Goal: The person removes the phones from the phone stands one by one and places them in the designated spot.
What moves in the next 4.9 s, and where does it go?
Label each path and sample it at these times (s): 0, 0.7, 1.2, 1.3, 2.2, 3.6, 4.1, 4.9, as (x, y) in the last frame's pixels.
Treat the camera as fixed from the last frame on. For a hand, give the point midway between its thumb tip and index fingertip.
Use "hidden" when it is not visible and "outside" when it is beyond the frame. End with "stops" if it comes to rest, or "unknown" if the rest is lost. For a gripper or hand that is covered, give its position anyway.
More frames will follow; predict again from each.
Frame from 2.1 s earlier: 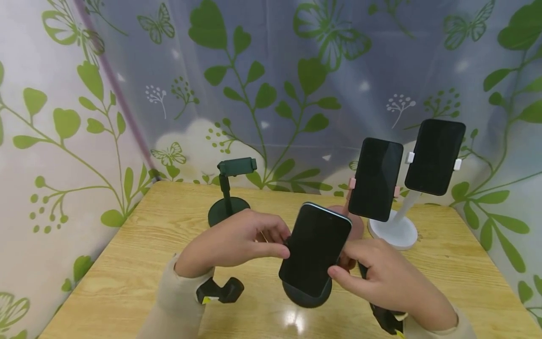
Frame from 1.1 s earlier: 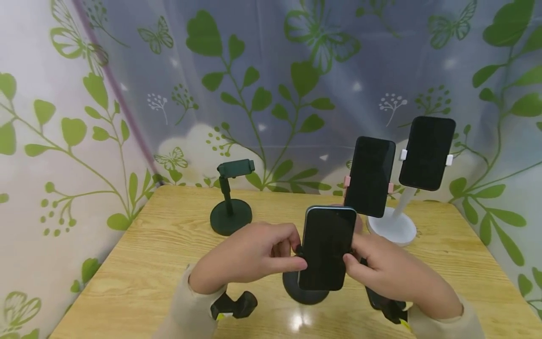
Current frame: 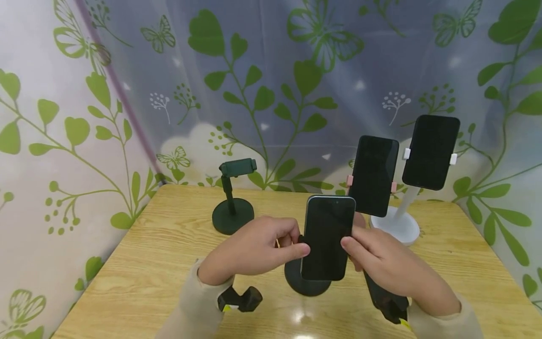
black phone with pale green edge: (328, 237) (328, 239) (326, 239) (325, 239) (323, 244) (325, 247) (327, 248) (325, 258)
right hand: (343, 247) (349, 210) (328, 202) (317, 201) (305, 216) (310, 216) (312, 218) (313, 228)

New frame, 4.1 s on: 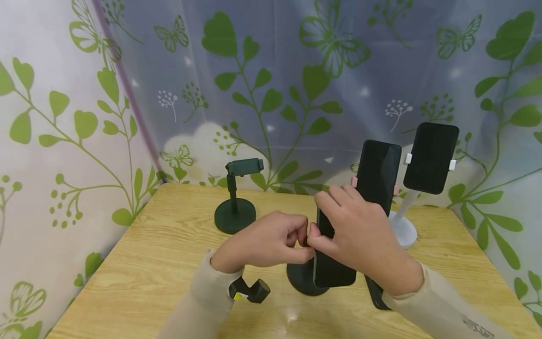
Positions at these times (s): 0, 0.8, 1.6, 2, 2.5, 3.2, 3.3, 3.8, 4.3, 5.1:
black phone with pale green edge: (335, 245) (335, 260) (335, 257) (329, 271) (344, 282) hidden hidden (427, 290) (429, 284) (417, 275)
right hand: (321, 215) (323, 226) (320, 227) (322, 244) (341, 261) (403, 265) (409, 263) (422, 252) (407, 250) (390, 243)

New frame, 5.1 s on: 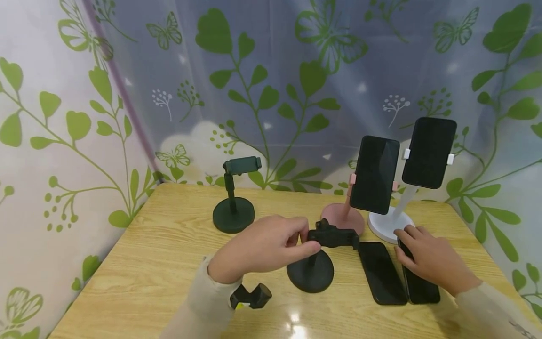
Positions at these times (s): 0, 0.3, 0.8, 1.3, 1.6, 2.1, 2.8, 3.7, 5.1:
black phone with pale green edge: (418, 272) (418, 281) (418, 284) (420, 285) (422, 286) (420, 285) (419, 272) stops
black phone stand: (314, 257) (314, 257) (313, 259) (313, 258) (313, 258) (313, 257) (315, 258) (317, 257) (321, 248)
left hand: (308, 244) (309, 245) (308, 246) (309, 247) (309, 247) (310, 246) (316, 239) (313, 237) (319, 219)
right hand: (389, 239) (386, 248) (382, 254) (383, 255) (385, 256) (390, 250) (403, 252) (380, 232) (403, 225)

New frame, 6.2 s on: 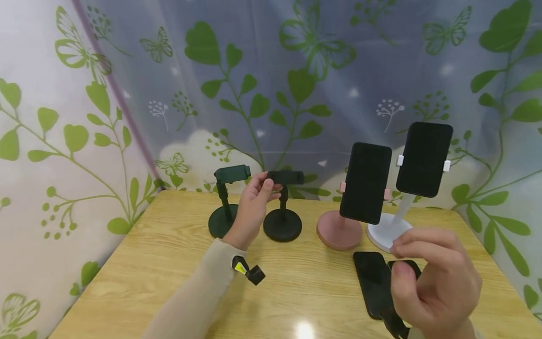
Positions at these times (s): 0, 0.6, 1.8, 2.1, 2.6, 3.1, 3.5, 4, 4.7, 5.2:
left hand: (273, 175) (270, 178) (277, 199) (287, 208) (294, 210) (283, 202) (276, 198) (277, 198) (281, 202) (283, 204)
right hand: (400, 247) (389, 239) (396, 231) (396, 222) (380, 208) (369, 201) (368, 168) (354, 154) (350, 157) (348, 157)

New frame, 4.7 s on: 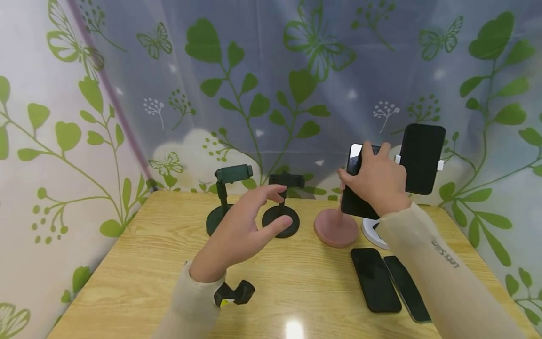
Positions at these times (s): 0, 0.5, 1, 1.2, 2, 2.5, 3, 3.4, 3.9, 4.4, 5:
large black phone: (364, 182) (361, 181) (362, 181) (360, 181) (339, 222) (300, 246) (299, 247) (303, 246) (303, 247) (306, 250) (311, 243)
pink phone stand: (340, 216) (339, 215) (338, 216) (337, 216) (316, 258) (277, 279) (278, 278) (280, 279) (281, 279) (284, 277) (287, 273)
left hand: (288, 201) (290, 203) (291, 207) (292, 210) (294, 227) (283, 254) (276, 257) (280, 268) (279, 270) (281, 272) (281, 257)
right hand: (350, 157) (348, 156) (346, 157) (344, 156) (317, 183) (285, 203) (285, 207) (308, 225) (323, 247) (320, 256) (320, 254)

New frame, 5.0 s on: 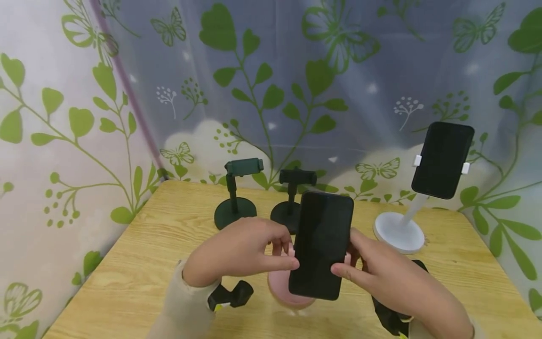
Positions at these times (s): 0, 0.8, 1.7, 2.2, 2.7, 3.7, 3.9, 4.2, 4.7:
right hand: (331, 256) (308, 193) (307, 209) (309, 208) (308, 209) (308, 211) (309, 212) (309, 214) (311, 217)

